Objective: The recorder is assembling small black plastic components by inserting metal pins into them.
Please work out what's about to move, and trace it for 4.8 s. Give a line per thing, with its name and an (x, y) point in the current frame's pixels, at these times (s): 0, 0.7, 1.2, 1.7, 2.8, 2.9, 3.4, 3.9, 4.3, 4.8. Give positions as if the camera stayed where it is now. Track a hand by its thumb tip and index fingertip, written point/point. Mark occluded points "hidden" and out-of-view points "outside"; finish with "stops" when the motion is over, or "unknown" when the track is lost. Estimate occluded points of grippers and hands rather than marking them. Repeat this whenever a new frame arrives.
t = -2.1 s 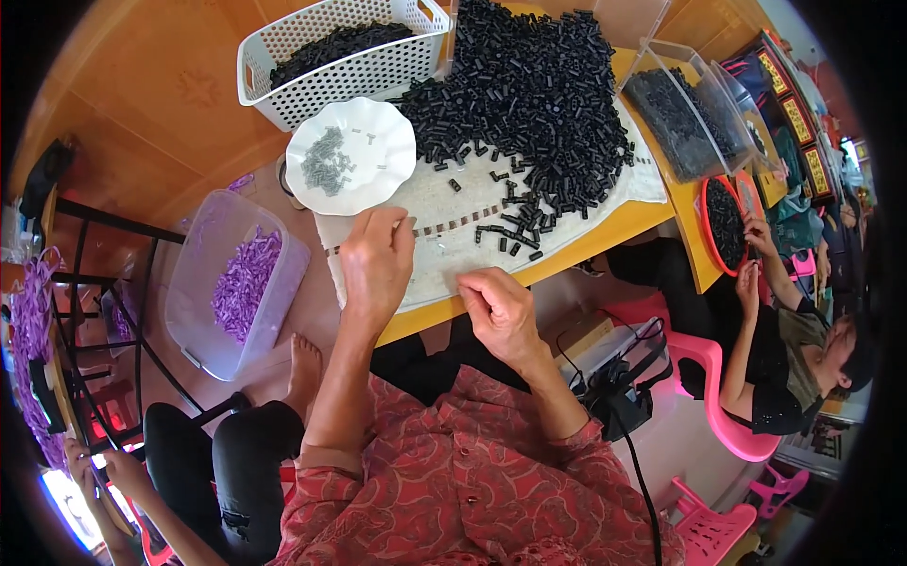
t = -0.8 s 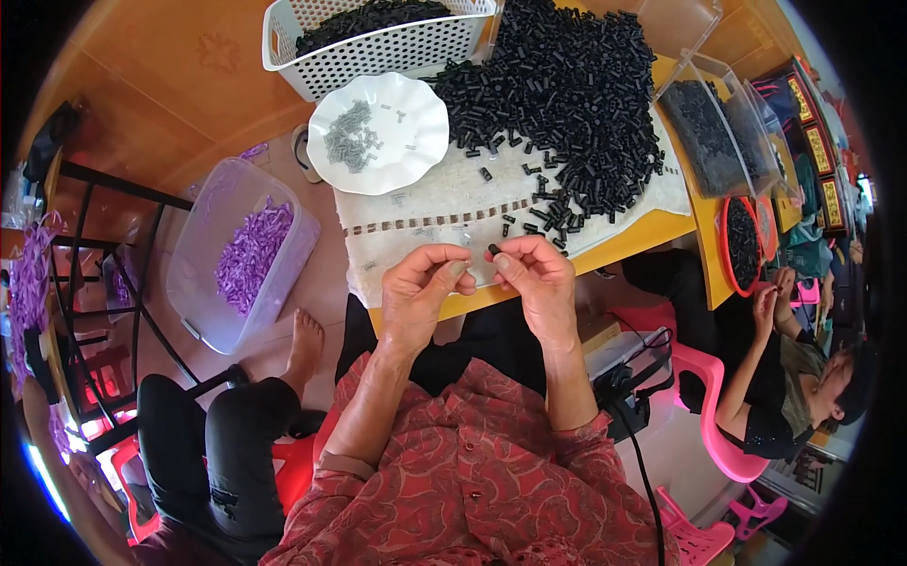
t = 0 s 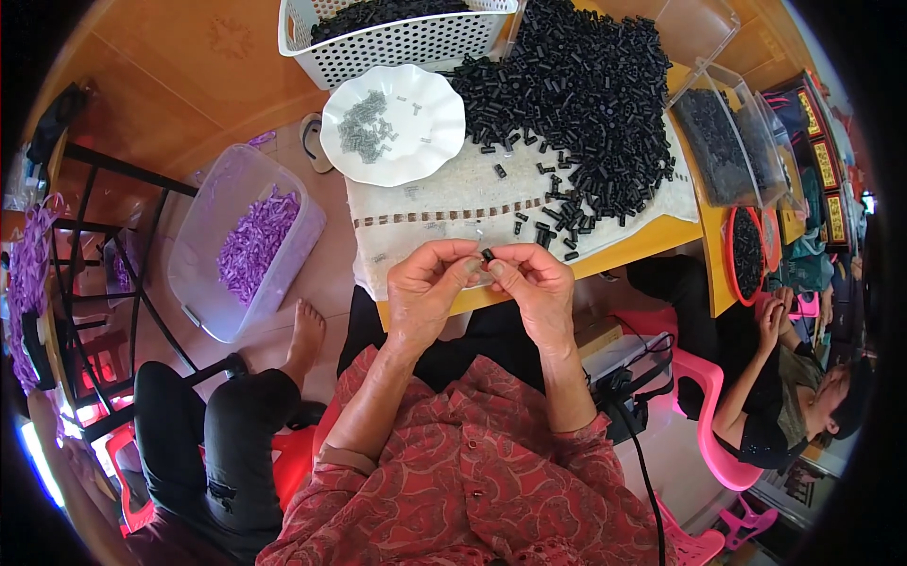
small black plastic piece: (488, 255) (485, 260) (480, 262) (495, 254) (476, 246) (476, 246) (476, 246) (460, 250) (447, 254) (434, 259)
small metal spring pin: (479, 260) (478, 263) (475, 255) (486, 264) hidden hidden hidden (540, 357) (502, 352) (425, 340)
left hand: (471, 262)/(471, 247) (470, 266)/(469, 252) (470, 263)/(469, 250) (474, 268)/(483, 250) (467, 283)/(483, 273) (467, 283)/(482, 272) (464, 249)/(472, 232) (472, 260)/(476, 247) (453, 263)/(455, 248) (442, 273)/(438, 243)
right hand: (496, 266)/(494, 252) (492, 274)/(493, 258) (485, 277)/(484, 255) (499, 266)/(501, 244) (497, 282)/(486, 280) (495, 281)/(485, 282) (514, 269)/(509, 273) (549, 355)/(544, 348) outside/(421, 563) (471, 367)/(470, 342)

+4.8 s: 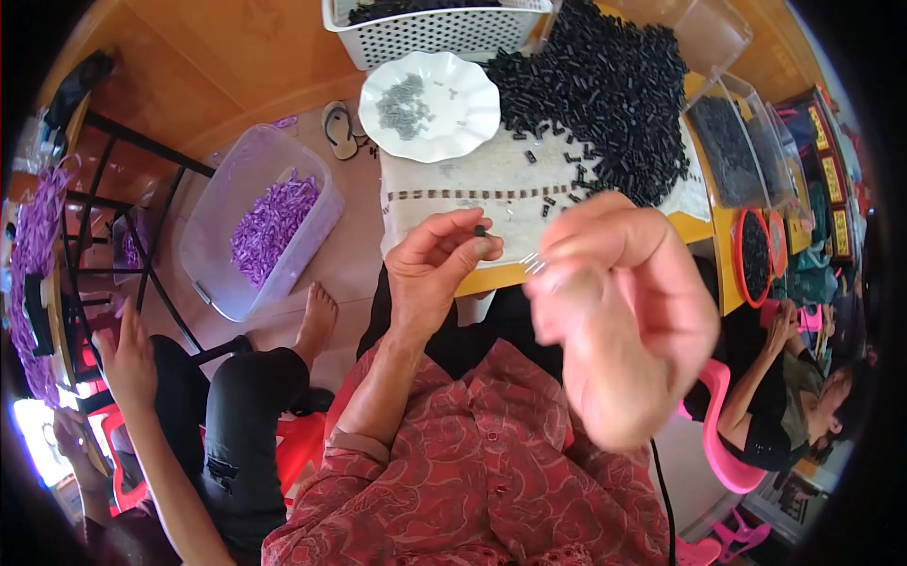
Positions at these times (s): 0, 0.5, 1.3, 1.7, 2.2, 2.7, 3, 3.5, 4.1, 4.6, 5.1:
small black plastic piece: (480, 231) (486, 231) (498, 236) (510, 250) (535, 286) (529, 275) (517, 266) (508, 235) (509, 203) (503, 209) (497, 208)
small black plastic piece: (546, 211) (546, 211) (546, 211) (546, 211) (546, 211) (546, 211) (546, 211) (550, 219) (522, 208) (512, 211) (508, 215)
small metal spring pin: (533, 263) (520, 263) (504, 249) hidden hidden hidden hidden hidden hidden hidden hidden
left hand: (486, 246)/(484, 215) (481, 244)/(486, 218) (482, 240)/(490, 219) (498, 256)/(504, 236) (526, 289)/(534, 277) (518, 274)/(530, 259) (505, 266)/(516, 251) (495, 236)/(505, 220) (490, 202)/(506, 187) (494, 221)/(498, 194) (488, 218)/(495, 193)
right hand: (583, 288)/(576, 268) (536, 256)/(537, 254) (516, 256)/(520, 254) (527, 268)/(533, 266) (545, 299)/(551, 296) (566, 244)/(569, 237) (568, 217)/(567, 209) (556, 225)/(558, 215) (532, 217)/(535, 200) (524, 223)/(528, 209) (517, 227)/(517, 211)

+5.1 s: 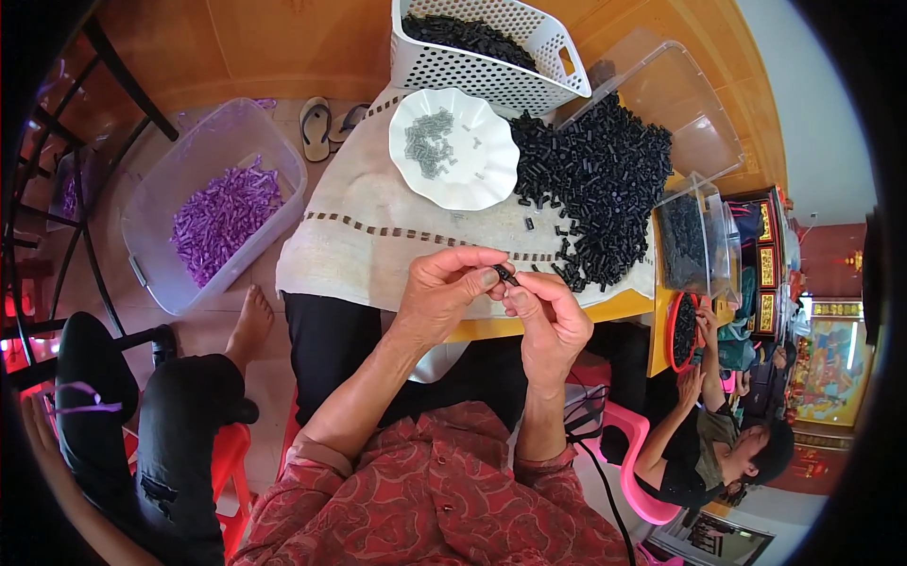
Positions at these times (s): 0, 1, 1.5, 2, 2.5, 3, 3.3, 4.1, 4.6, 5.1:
small black plastic piece: (502, 272) (509, 286) (507, 290) (508, 288) (507, 286) (513, 287) (515, 287) hidden hidden hidden
left hand: (490, 278)/(500, 257) (498, 284)/(510, 271) (498, 289)/(511, 280) (498, 288)/(511, 270) (498, 286)/(509, 255) (506, 313)/(515, 266) (506, 311)/(514, 267) (415, 229)/(421, 205) (447, 252)/(454, 241) (468, 270)/(471, 260)
right hand: (516, 292)/(521, 278) (515, 301)/(525, 290) (516, 302)/(527, 293) (509, 303)/(526, 268) (504, 304)/(516, 273) (509, 304)/(524, 277) (513, 301)/(525, 279) (584, 61)/(577, 57) (561, 207)/(559, 202) (561, 291)/(561, 285)

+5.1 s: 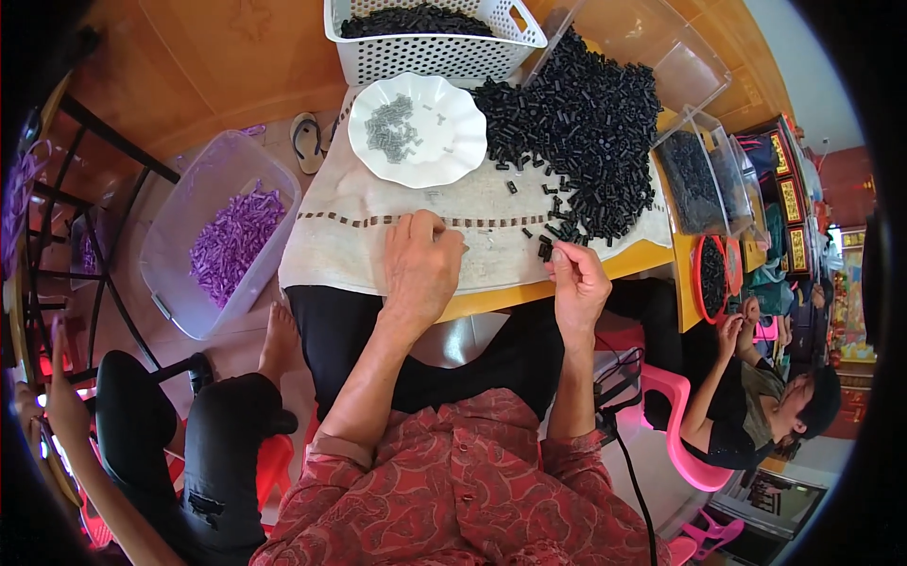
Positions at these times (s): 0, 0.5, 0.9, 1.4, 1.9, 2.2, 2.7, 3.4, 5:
small black plastic piece: (526, 232) (526, 232) (526, 232) (524, 232) (519, 246) (501, 241) stops
small black plastic piece: hidden hidden hidden hidden hidden hidden (538, 253) (527, 255) (501, 256)
left hand: (455, 245)/(456, 235) (472, 235)/(475, 226) (476, 237)/(474, 228) (480, 248)/(476, 238) (479, 253)/(482, 241) (472, 249)/(477, 242) (473, 250)/(478, 241) (476, 253)/(481, 243) (479, 253)/(488, 243)
right hand: (560, 252)/(559, 246) (546, 260)/(547, 252) (547, 257)/(550, 248) (531, 242)/(533, 234) (518, 257)/(523, 246) (533, 261)/(537, 251) (547, 257)/(548, 247) (539, 263)/(538, 248) (508, 268)/(506, 245)

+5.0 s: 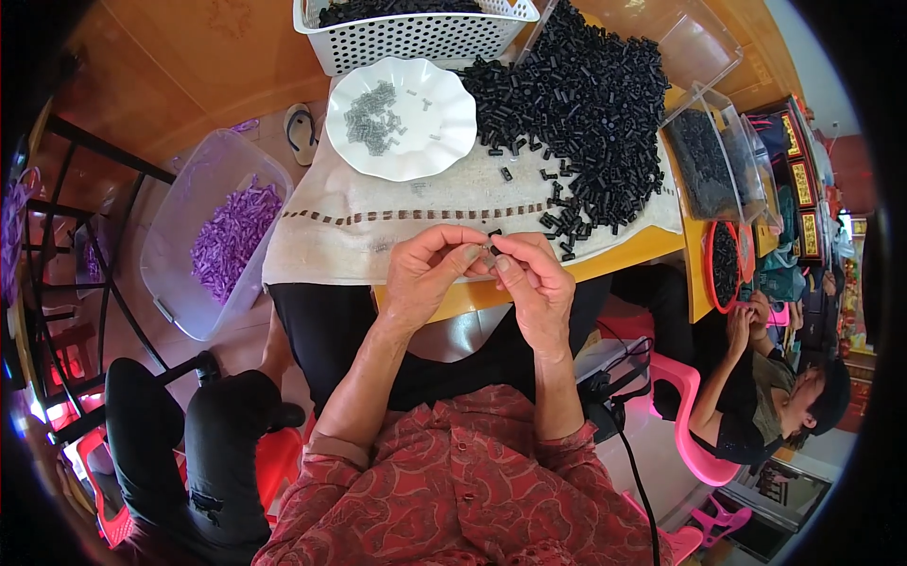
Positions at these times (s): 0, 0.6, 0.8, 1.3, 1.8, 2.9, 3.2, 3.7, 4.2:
small black plastic piece: (495, 250) (500, 249) (503, 249) (499, 250) (496, 250) (497, 269) (472, 243) (460, 230) (469, 234)
left hand: (471, 248)/(481, 237) (472, 248)/(481, 237) (472, 249)/(479, 237) (473, 250)/(483, 238) (475, 252)/(484, 240) (494, 282)/(499, 264) (473, 256)/(482, 239) (454, 237)/(467, 218) (458, 241)/(470, 223)
right hand: (502, 264)/(500, 238) (502, 262)/(499, 238) (509, 256)/(509, 238) (507, 257)/(507, 241) (504, 258)/(508, 241) (510, 276)/(500, 269) (501, 262)/(500, 249) (508, 241)/(504, 228) (503, 253)/(503, 239)

